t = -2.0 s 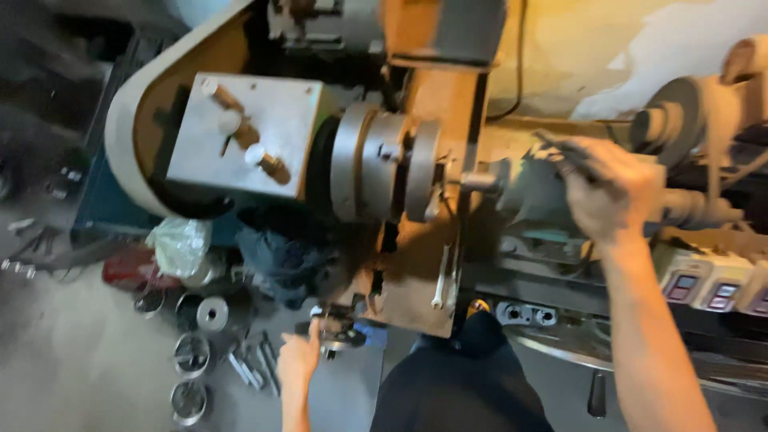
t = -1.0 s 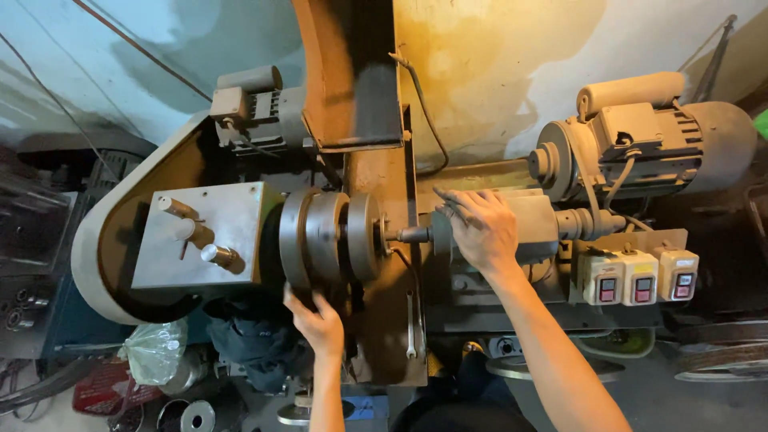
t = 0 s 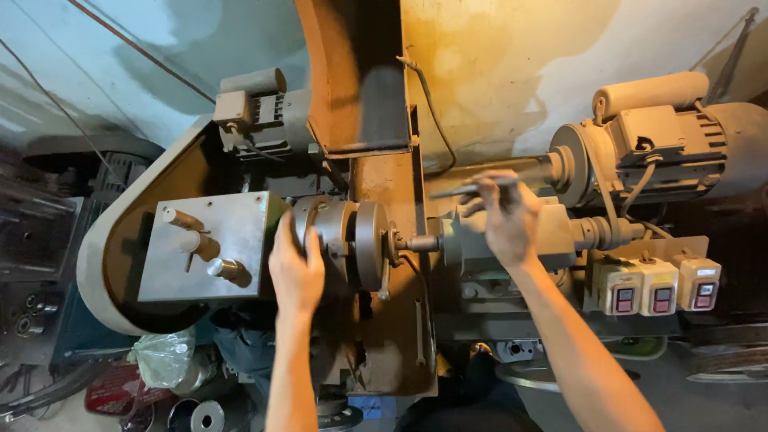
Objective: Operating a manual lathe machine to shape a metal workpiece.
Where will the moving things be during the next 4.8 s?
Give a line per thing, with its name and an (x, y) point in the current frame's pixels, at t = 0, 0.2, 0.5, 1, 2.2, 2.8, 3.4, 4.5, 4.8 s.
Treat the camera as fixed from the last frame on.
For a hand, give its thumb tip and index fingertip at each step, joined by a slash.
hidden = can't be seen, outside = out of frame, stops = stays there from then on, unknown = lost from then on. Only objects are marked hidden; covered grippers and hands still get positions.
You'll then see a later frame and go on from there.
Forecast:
round steel lathe chuck: (340, 246) (339, 245) (341, 239) (336, 231) (345, 233) (342, 223) (324, 223) (324, 223) (336, 221)
T-handle chuck key: (490, 187) (409, 158) (387, 163) (454, 134) (492, 158) (499, 158) (523, 155) (494, 154) (486, 157)
small metal handwheel: (334, 418) (334, 418) (334, 418) (334, 418) hidden hidden (307, 366) (309, 394) (309, 394)
left hand: (311, 235)/(290, 220) (317, 196)/(305, 207) (319, 188)/(306, 202) (312, 192)/(297, 192) (335, 299)/(310, 287) (323, 191)/(309, 187) (272, 360)/(262, 382) (301, 323)/(284, 304) (325, 168)/(304, 177)
right hand: (477, 180)/(465, 186) (398, 152)/(399, 170) (379, 166)/(383, 181) (438, 138)/(438, 147) (482, 162)/(489, 166) (487, 161)/(496, 165) (510, 160)/(517, 156) (481, 159)/(493, 162) (483, 166)/(488, 167)

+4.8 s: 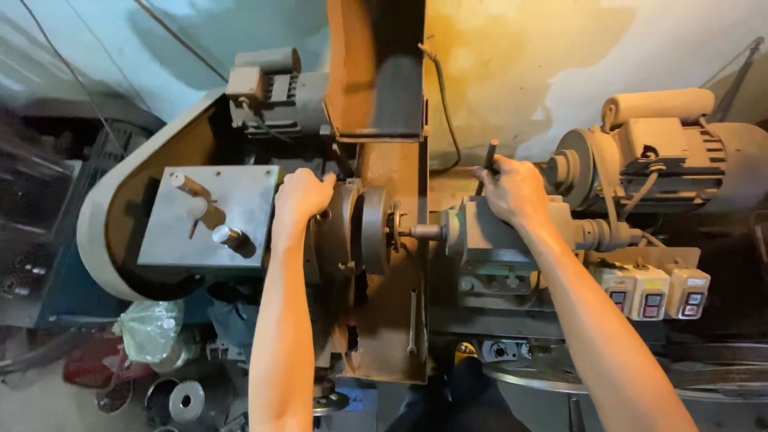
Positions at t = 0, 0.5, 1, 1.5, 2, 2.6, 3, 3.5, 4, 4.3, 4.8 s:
T-handle chuck key: (487, 166) (491, 165) (490, 162) (489, 163) (484, 164) (483, 168) (483, 168) (485, 169) (510, 155) (511, 154) (491, 161)
small metal handwheel: (323, 402) (323, 402) (315, 398) (316, 401) (340, 400) (340, 400) (340, 400) (340, 400) (314, 372) (314, 371) (349, 409)
left hand: (332, 177)/(312, 186) (329, 318)/(310, 301) (299, 385)/(271, 408) (298, 392)/(275, 411) (331, 186)/(307, 182) (331, 314)/(312, 301) (332, 187)/(308, 185) (310, 350)/(302, 335) (305, 372)/(296, 379) (300, 370)/(293, 380) (312, 334)/(295, 319)
right hand: (484, 174)/(489, 175) (483, 169)/(487, 173) (481, 167)/(488, 173) (482, 168)/(485, 172) (475, 173)/(484, 176) (474, 175)/(487, 181) (474, 176)/(484, 181) (473, 178)/(487, 177) (497, 164)/(500, 160) (498, 162)/(503, 162) (477, 169)/(494, 171)

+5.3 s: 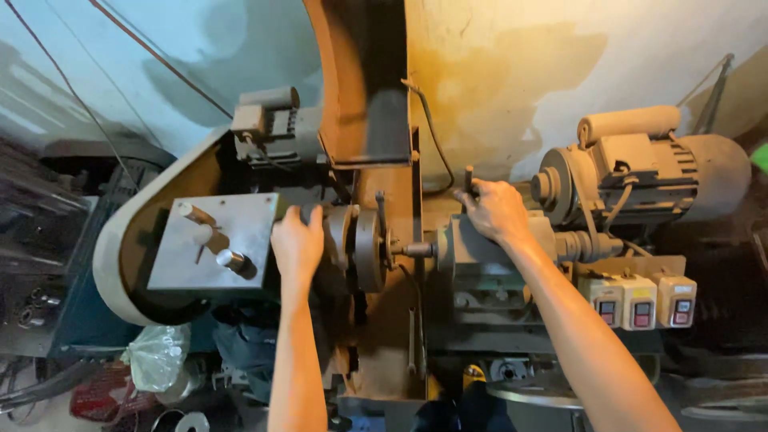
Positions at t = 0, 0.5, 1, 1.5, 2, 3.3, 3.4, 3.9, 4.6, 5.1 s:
T-handle chuck key: (468, 187) (469, 191) (469, 190) (471, 193) (492, 186) (412, 166) (407, 165) (469, 165) (477, 183) (481, 183)
left hand: (317, 212)/(302, 214) (321, 299)/(298, 292) (339, 200)/(315, 207) (318, 291)/(295, 276) (314, 219)/(302, 208) (330, 205)/(315, 214) (330, 207)/(316, 216) (322, 208)/(309, 211) (307, 266)/(290, 256) (324, 215)/(313, 217)
right hand: (461, 196)/(469, 200) (465, 199)/(471, 201) (463, 198)/(472, 201) (462, 199)/(471, 202) (477, 187)/(472, 181) (402, 166)/(401, 169) (395, 162)/(396, 165) (452, 175)/(456, 171) (470, 191)/(480, 194) (473, 187)/(480, 187)

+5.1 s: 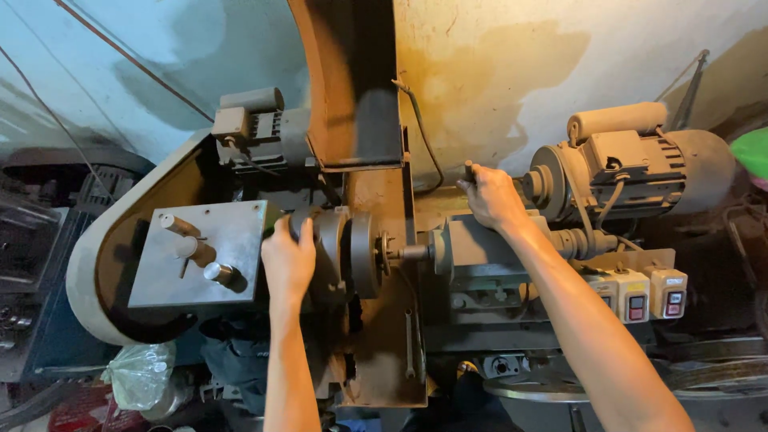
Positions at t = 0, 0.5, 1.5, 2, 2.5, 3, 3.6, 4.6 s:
T-handle chuck key: (470, 179) (467, 181) (468, 179) (469, 180) (466, 179) (464, 174) (377, 178) (472, 181)
left hand: (307, 221)/(295, 222) (319, 328)/(301, 317) (299, 258)/(281, 247) (312, 321)/(292, 314) (303, 235)/(285, 227) (305, 235)/(287, 230) (307, 213)/(293, 216) (321, 328)/(284, 328)
right hand: (462, 183)/(470, 183) (462, 188)/(470, 189) (460, 186)/(468, 183) (462, 184)/(472, 191) (460, 188)/(468, 187) (444, 176)/(451, 183) (369, 182)/(372, 199) (467, 187)/(471, 192)

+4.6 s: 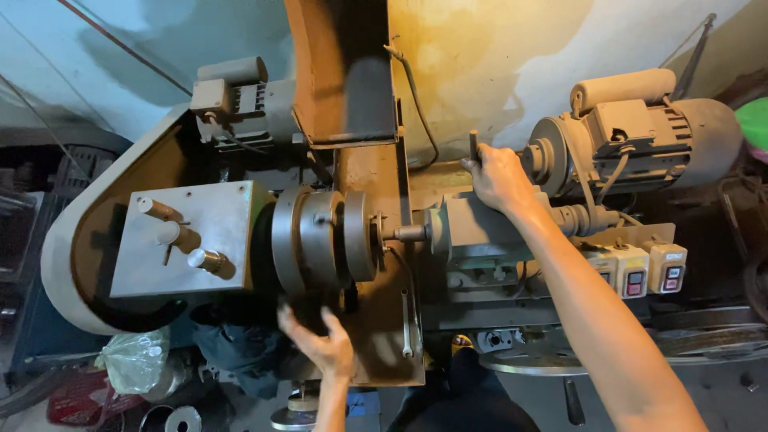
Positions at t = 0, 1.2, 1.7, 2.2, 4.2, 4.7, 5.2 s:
T-handle chuck key: (475, 154) (473, 148) (482, 150) (486, 142) (479, 179) (482, 181) (490, 192)
left hand: (323, 309)/(285, 309) (300, 192)/(280, 192) (316, 294)/(290, 285) (307, 179)/(293, 183) unknown
right hand: (470, 160)/(475, 165) (468, 161)/(475, 161) (476, 158)/(479, 159) (475, 143)/(482, 149) (484, 209)/(480, 199) (485, 190)/(477, 192) (482, 209)/(480, 206)

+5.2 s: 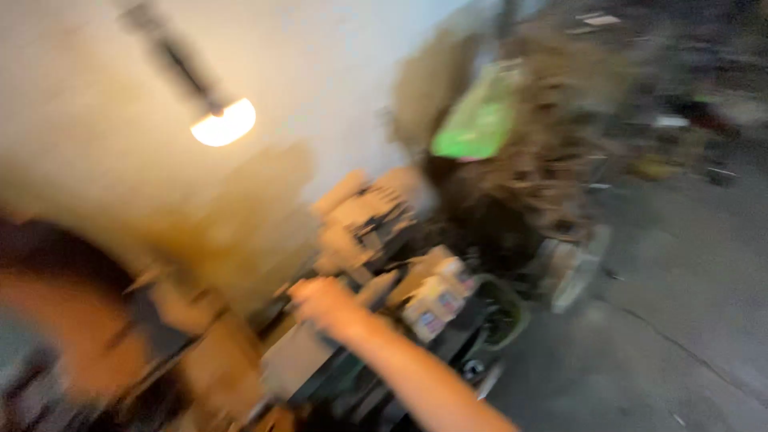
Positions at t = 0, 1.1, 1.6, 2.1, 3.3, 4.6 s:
T-handle chuck key: (288, 294) (295, 265) (293, 266) (294, 266) hidden hidden
silver open-ended wrench: outside outside outside outside outside (286, 407)
right hand: (292, 311)/(291, 309) (288, 275)/(299, 272) (289, 276)/(297, 274) (289, 277)/(301, 275) outside (273, 410)/(275, 397)

